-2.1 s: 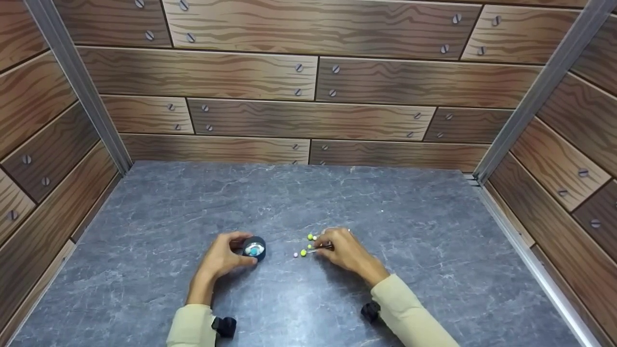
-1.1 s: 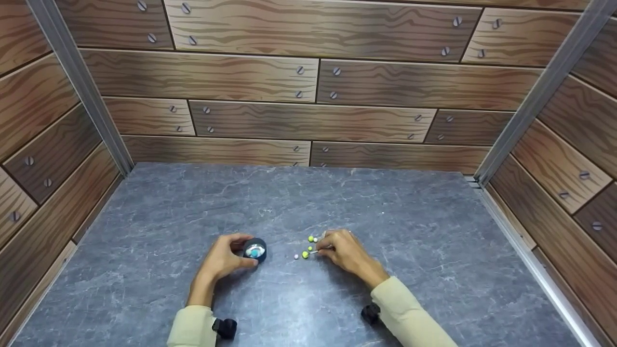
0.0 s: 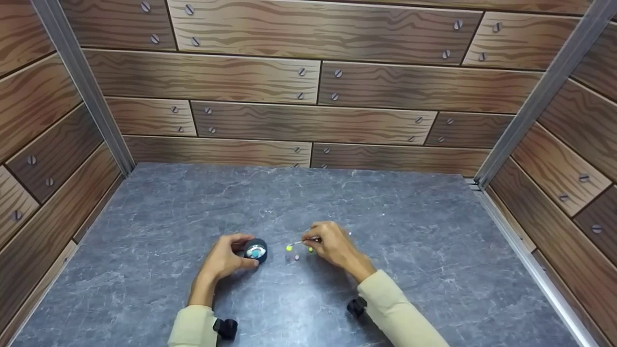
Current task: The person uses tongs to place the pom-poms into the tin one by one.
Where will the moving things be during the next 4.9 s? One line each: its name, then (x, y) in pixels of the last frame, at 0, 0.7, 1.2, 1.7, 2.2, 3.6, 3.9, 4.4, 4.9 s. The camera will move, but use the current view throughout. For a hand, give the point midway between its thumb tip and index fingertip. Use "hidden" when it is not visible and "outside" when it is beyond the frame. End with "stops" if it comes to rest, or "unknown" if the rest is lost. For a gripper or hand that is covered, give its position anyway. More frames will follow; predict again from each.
metal tongs: (306, 242) (283, 237) (272, 240) (284, 232) (315, 224) (327, 236) (327, 236) (324, 236) (318, 235)
large yellow pom-pom: (289, 248) (265, 244) (257, 247) stops
right hand: (312, 243) (289, 238) (280, 241) (289, 235) (318, 228) (333, 239) (332, 240) (331, 238) (324, 238)

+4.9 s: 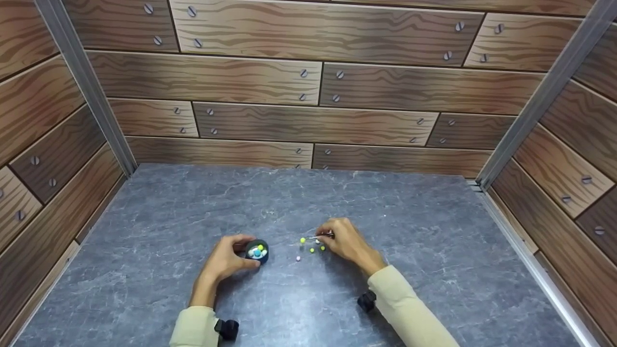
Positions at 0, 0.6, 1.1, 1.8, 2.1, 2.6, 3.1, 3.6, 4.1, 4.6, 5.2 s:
metal tongs: (319, 236) (312, 238) (308, 238) (297, 237) (292, 240) (288, 238) (283, 240) (282, 242) (286, 240) (300, 240) (329, 240)
large yellow pom-pom: (303, 240) (295, 241) (291, 243) (280, 242) (275, 244) (271, 244) (266, 246) stops
right hand: (326, 240) (318, 241) (314, 241) (304, 240) (299, 242) (294, 242) (290, 243) (288, 244) (291, 243) (304, 242) (333, 244)

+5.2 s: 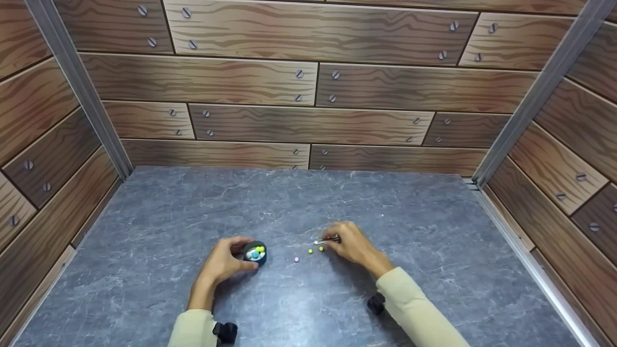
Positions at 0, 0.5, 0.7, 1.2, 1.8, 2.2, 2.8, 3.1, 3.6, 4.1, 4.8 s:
metal tongs: (327, 240) (337, 244) (337, 244) (337, 243) (325, 238) (307, 236) (284, 238) (274, 241) (270, 242) stops
small yellow pom-pom: (321, 249) (321, 249) (321, 249) (321, 248) (309, 243) (290, 242) (267, 244) (259, 246) (255, 248) stops
right hand: (331, 244) (342, 248) (342, 248) (341, 247) (330, 242) (312, 239) (290, 241) (282, 243) stops

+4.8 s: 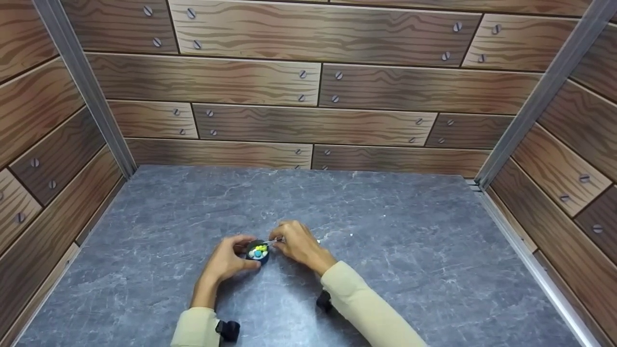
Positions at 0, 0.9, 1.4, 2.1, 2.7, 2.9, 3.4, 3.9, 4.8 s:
metal tongs: (271, 242) (303, 230) (326, 234) (333, 238) (334, 239) (332, 238) (325, 237) (315, 240) (301, 239)
white pom-pom: (318, 242) (318, 242) (318, 242) (318, 242) (319, 242) (317, 241) (309, 241) (299, 242) (285, 243)
right hand: (282, 245) (306, 235) (330, 238) (337, 242) (337, 243) (335, 243) (329, 242) (320, 242) (306, 243)

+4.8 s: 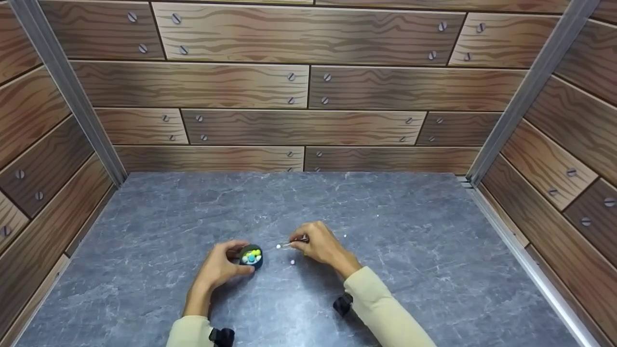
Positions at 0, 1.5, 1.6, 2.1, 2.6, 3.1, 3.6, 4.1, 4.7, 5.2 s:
metal tongs: (294, 242) (271, 249) (271, 249) (275, 248) (294, 244) (311, 245) (320, 247) (321, 249) (319, 248) (315, 247)
white pom-pom: (279, 247) (257, 256) (257, 256) (257, 257) hidden hidden hidden hidden hidden hidden
right hand: (299, 246) (276, 252) (276, 253) (281, 251) (298, 248) (315, 249) (324, 250) (326, 253) (323, 252) (319, 251)

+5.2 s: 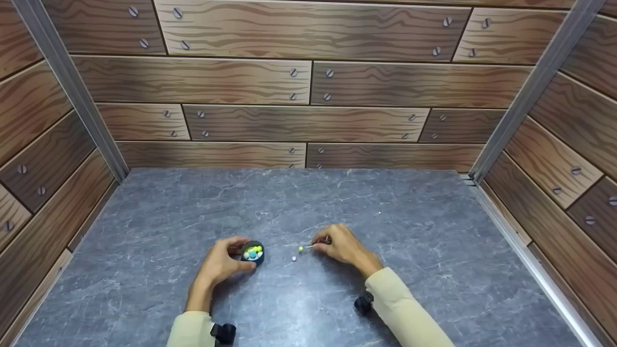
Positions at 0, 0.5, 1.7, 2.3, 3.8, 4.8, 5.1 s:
metal tongs: (316, 244) (304, 245) (280, 249) (273, 249) (307, 248) stops
small yellow pom-pom: (301, 249) (288, 250) (262, 253) (258, 253) hidden hidden hidden
right hand: (321, 248) (309, 249) (284, 252) (277, 252) (310, 253) stops

